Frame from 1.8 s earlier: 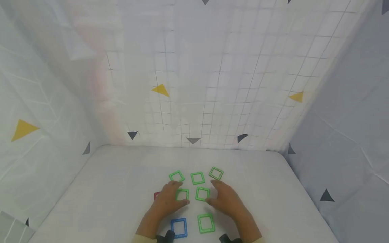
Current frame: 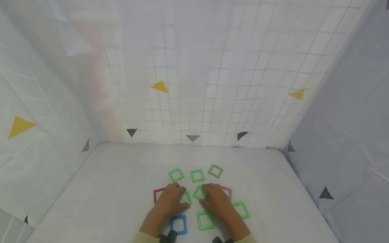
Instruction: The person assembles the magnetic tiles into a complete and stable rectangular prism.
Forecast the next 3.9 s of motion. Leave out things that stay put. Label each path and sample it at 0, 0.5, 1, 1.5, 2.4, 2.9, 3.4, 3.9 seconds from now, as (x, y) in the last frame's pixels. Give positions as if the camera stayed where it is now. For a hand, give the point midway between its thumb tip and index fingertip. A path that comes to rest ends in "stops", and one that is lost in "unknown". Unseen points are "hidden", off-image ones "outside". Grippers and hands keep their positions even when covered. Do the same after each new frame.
right hand: (204, 193) (206, 194) (205, 195) (205, 196) (207, 201) stops

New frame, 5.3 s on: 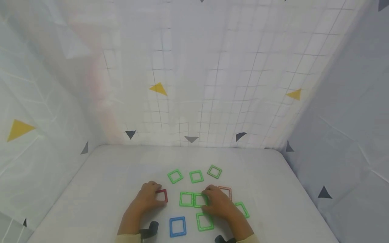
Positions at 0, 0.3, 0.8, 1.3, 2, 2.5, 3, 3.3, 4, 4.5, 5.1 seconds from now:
dark red square magnetic tile: (161, 196) (161, 196) (163, 195) (164, 190) (166, 189) (170, 191) (173, 191) (176, 192) stops
left hand: (168, 195) (168, 196) (169, 197) (170, 193) (172, 191) (176, 192) (179, 191) (182, 191) stops
right hand: (205, 201) (205, 201) (205, 201) (206, 200) (205, 200) (206, 201) (206, 201) (206, 201) (205, 201) (201, 199) (187, 218)

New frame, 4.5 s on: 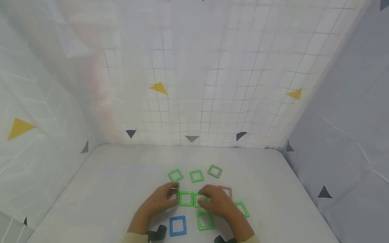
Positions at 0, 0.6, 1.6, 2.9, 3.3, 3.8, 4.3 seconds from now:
blue square magnetic tile: (178, 226) (178, 226) (178, 226) (177, 218) (177, 213) stops
right hand: (201, 198) (187, 217) (180, 229) (182, 219) (183, 213) stops

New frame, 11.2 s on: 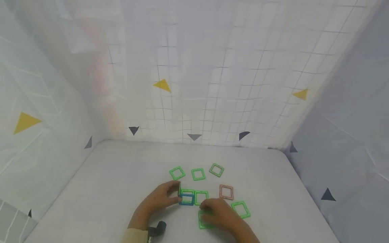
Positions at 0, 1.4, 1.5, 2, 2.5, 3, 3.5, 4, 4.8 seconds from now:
green square magnetic tile: (207, 219) (207, 219) (207, 217) (207, 211) (207, 207) (208, 205) (207, 203) (203, 202) (203, 203)
right hand: (204, 214) (210, 220) (210, 219) (213, 212) (215, 207) (216, 207) (215, 204) (213, 203) (212, 202)

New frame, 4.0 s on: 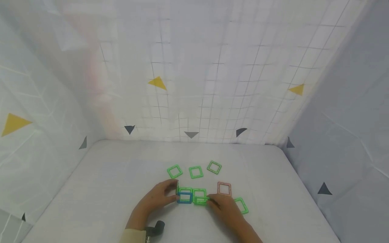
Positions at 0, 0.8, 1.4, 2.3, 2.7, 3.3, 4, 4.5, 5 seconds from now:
green square magnetic tile: (199, 196) (199, 196) (199, 196) (199, 196) (199, 196) (199, 196) (199, 198) (198, 199) (193, 201)
blue square magnetic tile: (185, 198) (185, 198) (185, 198) (185, 198) (185, 198) (185, 198) (184, 198) (182, 197) (178, 192)
green square magnetic tile: (201, 200) (201, 201) (201, 201) (201, 202) (200, 202) (198, 202) (198, 202) (196, 203) (188, 204)
right hand: (211, 201) (210, 200) (211, 202) (209, 204) (208, 203) (205, 204) (206, 201) (205, 204) (204, 207)

